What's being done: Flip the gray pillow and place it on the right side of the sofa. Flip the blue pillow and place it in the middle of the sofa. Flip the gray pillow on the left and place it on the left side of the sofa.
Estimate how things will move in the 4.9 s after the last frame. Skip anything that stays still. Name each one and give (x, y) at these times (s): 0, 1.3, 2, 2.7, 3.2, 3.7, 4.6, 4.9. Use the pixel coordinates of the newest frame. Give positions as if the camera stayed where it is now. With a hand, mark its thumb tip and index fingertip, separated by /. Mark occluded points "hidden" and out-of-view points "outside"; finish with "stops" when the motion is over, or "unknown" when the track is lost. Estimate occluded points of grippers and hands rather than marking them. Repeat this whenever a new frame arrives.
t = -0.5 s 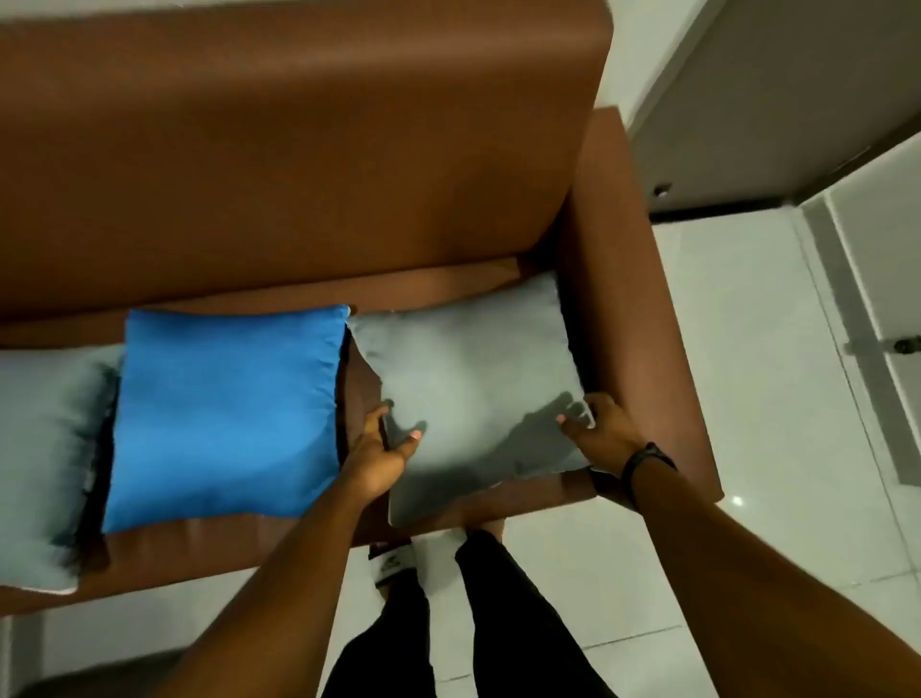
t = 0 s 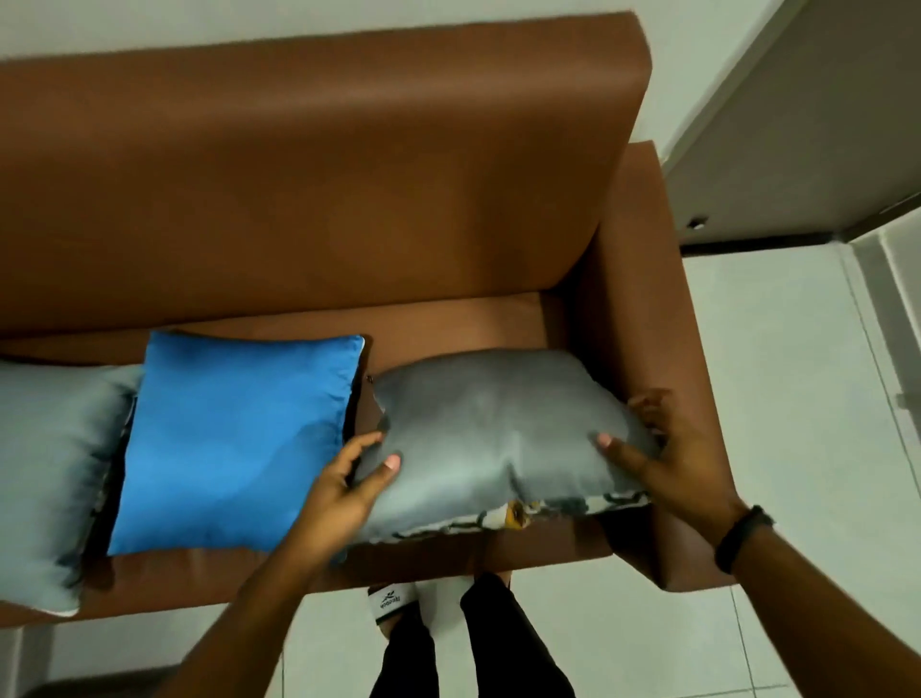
gray pillow with cream floral side: (501, 439) (533, 275) stops
blue pillow with peacock pattern side: (237, 440) (237, 440) (174, 462) (161, 301) (227, 286) (204, 292) stops
gray pillow with cream floral side: (46, 478) (46, 478) (46, 478) (46, 478) (46, 478) (95, 458) (37, 323) (10, 308)
left hand: (399, 457)/(390, 435) (444, 344)/(440, 274) (55, 474)/(76, 451) (70, 297)/outside (187, 393)/(166, 323) outside outside outside
right hand: (596, 441)/(622, 411) (514, 342)/(565, 290) (262, 469)/(301, 441) (203, 273)/(266, 224) (272, 377)/(263, 316) outside/(73, 487) outside outside

